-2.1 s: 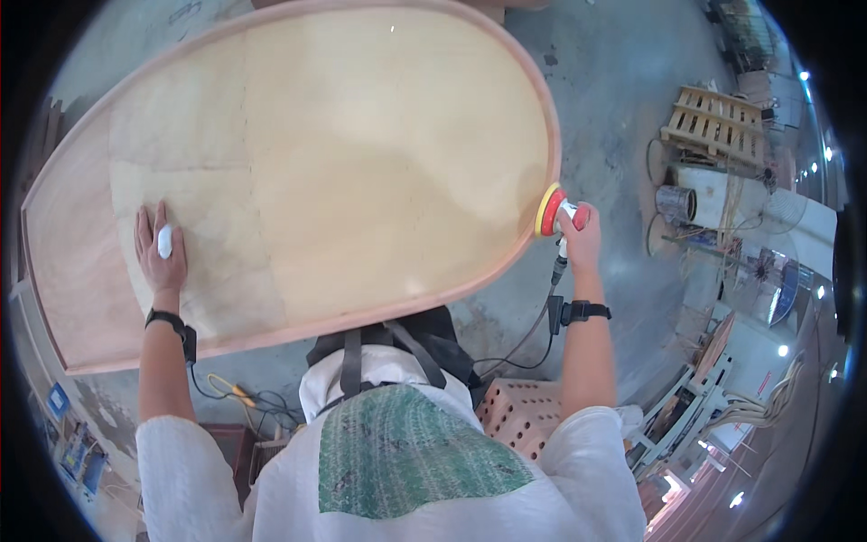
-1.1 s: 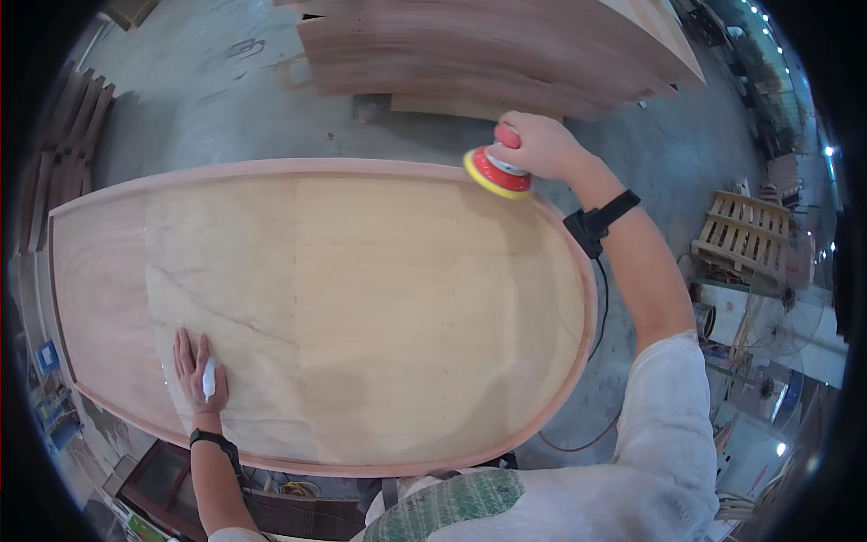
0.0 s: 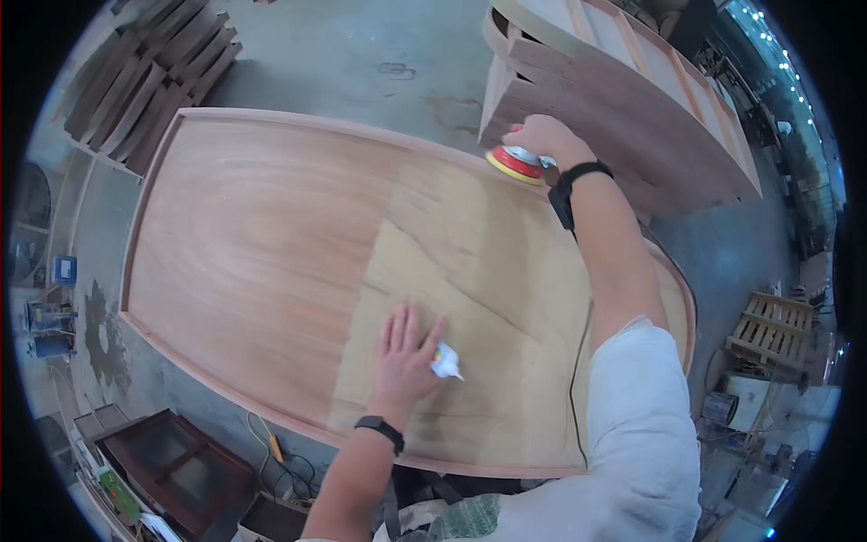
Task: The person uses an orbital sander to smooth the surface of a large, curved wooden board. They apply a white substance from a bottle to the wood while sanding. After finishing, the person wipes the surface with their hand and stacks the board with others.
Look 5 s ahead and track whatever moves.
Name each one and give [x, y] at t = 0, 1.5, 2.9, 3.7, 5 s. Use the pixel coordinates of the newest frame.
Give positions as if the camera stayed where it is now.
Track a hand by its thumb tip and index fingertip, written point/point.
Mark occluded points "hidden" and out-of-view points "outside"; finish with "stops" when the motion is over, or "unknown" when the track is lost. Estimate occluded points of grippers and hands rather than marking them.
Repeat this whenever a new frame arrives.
red and yellow orbital sander: [516, 159] [308, 119] [206, 114] [200, 112] [361, 140]
small white glue bottle: [446, 362] [215, 239] [207, 232] [219, 234] [219, 233]
left hand: [442, 353]/[437, 315] [219, 237]/[215, 207] [211, 231]/[208, 202] [219, 238]/[217, 208] [225, 233]/[218, 208]
right hand: [512, 140]/[521, 134] [301, 104]/[321, 100] [198, 103]/[215, 98] [194, 132]/[201, 105] [352, 148]/[373, 121]

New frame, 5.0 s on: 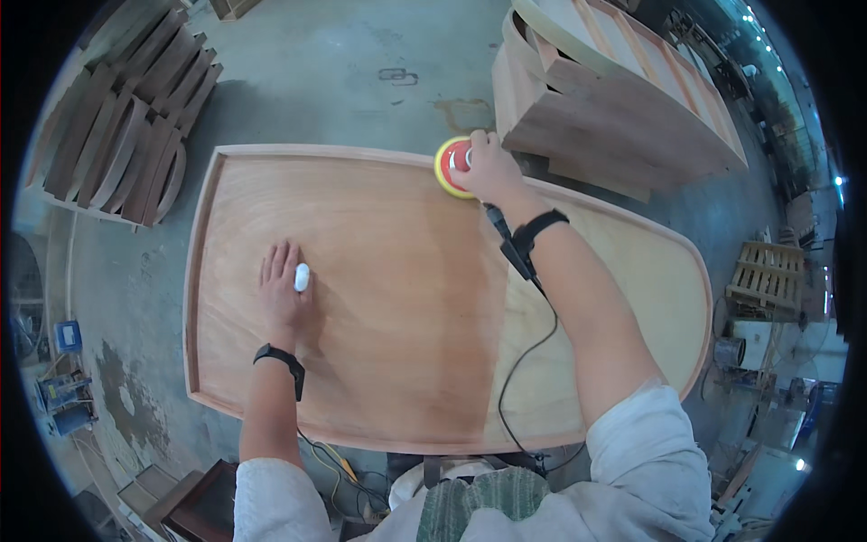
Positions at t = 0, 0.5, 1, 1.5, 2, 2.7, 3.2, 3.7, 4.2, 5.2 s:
red and yellow orbital sander: [462, 165] [530, 171] [612, 196] [667, 222] [684, 224] [275, 137] [509, 138] [684, 213] [720, 382] [660, 412]
small white glue bottle: [302, 276] [460, 335] [434, 334] [434, 337] [502, 328] [496, 332] [514, 307] [622, 328] [596, 337] [580, 342]
left hand: [310, 275]/[294, 248] [458, 329]/[444, 297] [442, 324]/[430, 297] [444, 326]/[429, 300] [501, 322]/[485, 291] [499, 322]/[467, 301] [516, 308]/[489, 287] [621, 324]/[621, 300] [595, 334]/[600, 308] [582, 341]/[578, 322]
right hand: [453, 174]/[472, 146] [522, 190]/[538, 163] [608, 209]/[618, 187] [669, 227]/[679, 213] [690, 219]/[697, 215] [257, 127]/[257, 114] [516, 144]/[510, 111] [685, 227]/[692, 209] [720, 382]/[729, 372] [662, 415]/[663, 405]

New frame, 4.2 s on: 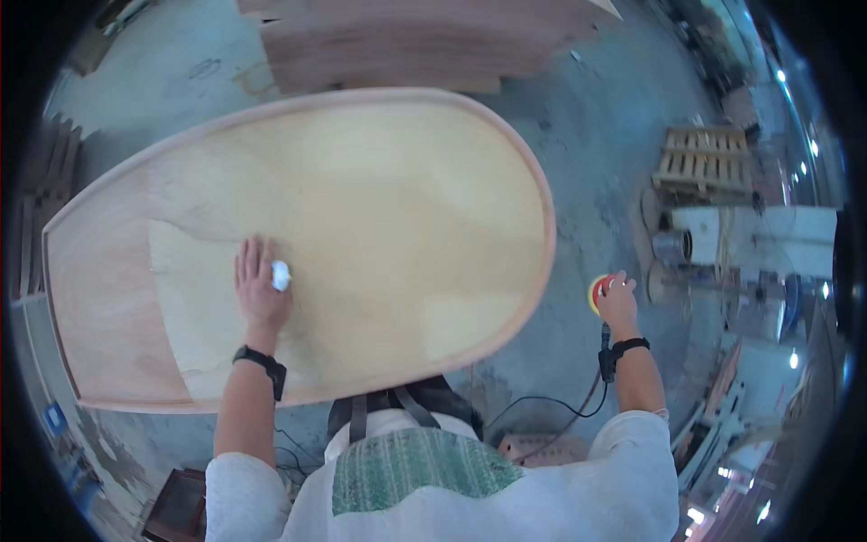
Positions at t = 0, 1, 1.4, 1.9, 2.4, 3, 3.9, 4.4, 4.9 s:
red and yellow orbital sander: [606, 294] [469, 355] [469, 103] [430, 103] [507, 331] [440, 274] [372, 297] [398, 315] [302, 343]
small white glue bottle: [280, 275] [273, 284] [268, 288] [261, 284] [283, 276] [355, 480] [383, 396] [359, 408] [214, 416]
left hand: [282, 270]/[269, 240] [274, 282]/[257, 262] [266, 282]/[248, 262] [264, 275]/[245, 262] [291, 274]/[270, 261] [360, 472]/[350, 463] [387, 392]/[371, 367] [356, 408]/[352, 380] [217, 413]/[195, 395]
right hand: [605, 294]/[620, 278] [469, 361]/[476, 344] [480, 119]/[466, 99] [441, 107]/[432, 79] [515, 345]/[520, 314] [438, 297]/[462, 263] [393, 299]/[388, 269] [404, 332]/[418, 291] [295, 350]/[321, 345]

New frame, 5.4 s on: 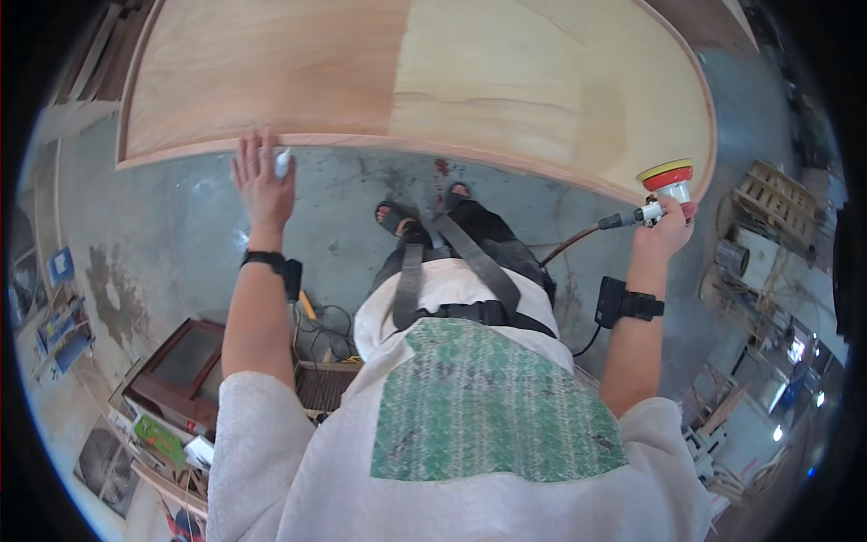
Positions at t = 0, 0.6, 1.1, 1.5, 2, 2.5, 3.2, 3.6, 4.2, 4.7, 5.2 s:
red and yellow orbital sander: [671, 184] [699, 223] [674, 186] [689, 210] [623, 151] [394, 83] [342, 95] [241, 92] [247, 91] [107, 137] [110, 111]
small white glue bottle: [283, 163] [364, 183] [419, 188] [428, 189] [420, 190] [206, 185] [190, 195] [185, 196] [113, 185] [115, 194] [121, 194]
left hand: [289, 157]/[270, 129] [370, 177]/[367, 139] [420, 187]/[436, 146] [429, 189]/[444, 146] [419, 195]/[432, 147] [214, 186]/[200, 156] [197, 190]/[182, 163] [192, 196]/[180, 169] [116, 178]/[114, 176] [117, 188]/[119, 176] [122, 196]/[124, 177]
right hand: [660, 195]/[677, 190] [689, 219]/[705, 233] [668, 193]/[682, 192] [680, 213]/[692, 217] [611, 159]/[629, 155] [375, 101]/[413, 90] [332, 93]/[374, 62] [241, 95]/[244, 65] [242, 89]/[264, 58] [107, 139]/[112, 120] [110, 112]/[112, 92]

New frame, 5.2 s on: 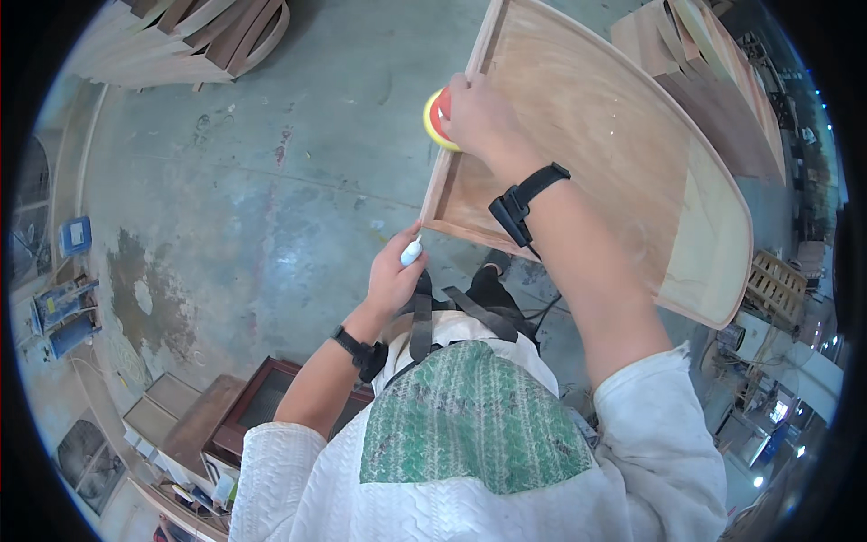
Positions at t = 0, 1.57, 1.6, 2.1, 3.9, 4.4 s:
red and yellow orbital sander: [447, 118] [444, 184] [441, 188] [451, 117] [512, 225] [479, 221]
small white glue bottle: [412, 251] [352, 286] [354, 285] [344, 289] [450, 153] [449, 146]
left hand: [421, 256]/[417, 225] [363, 293]/[358, 290] [365, 292]/[360, 290] [359, 290]/[355, 292] [461, 157]/[464, 138] [462, 153]/[463, 129]
right hand: [451, 121]/[462, 92] [451, 190]/[470, 158] [450, 198]/[467, 164] [454, 123]/[476, 113] [504, 210]/[507, 206] [470, 206]/[480, 198]

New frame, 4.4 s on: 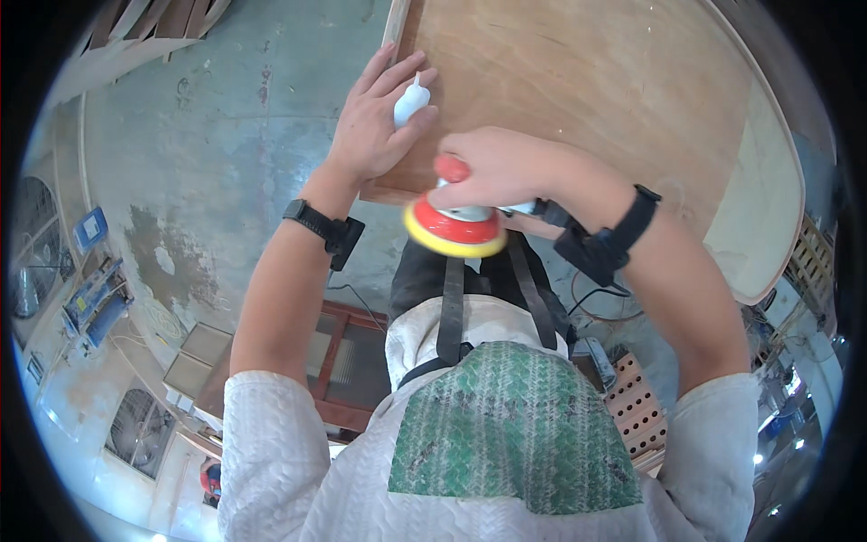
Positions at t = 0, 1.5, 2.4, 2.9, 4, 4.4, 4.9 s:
red and yellow orbital sander: [457, 215] [432, 235] [540, 260] [428, 251] [620, 252] [707, 188] [664, 143]
small white glue bottle: [410, 103] [414, 104] [414, 97] [413, 96] [423, 151] [448, 257] [498, 285]
left hand: [430, 111]/[432, 72] [438, 117]/[437, 81] [434, 112]/[440, 84] [434, 112]/[442, 82] [454, 165]/[445, 122] [463, 261]/[458, 219] [512, 284]/[517, 245]
right hand: [441, 199]/[461, 176] [431, 251]/[444, 218] [529, 280]/[567, 248] [430, 253]/[455, 207] [618, 270]/[645, 235] [719, 193]/[713, 188] [661, 147]/[686, 121]

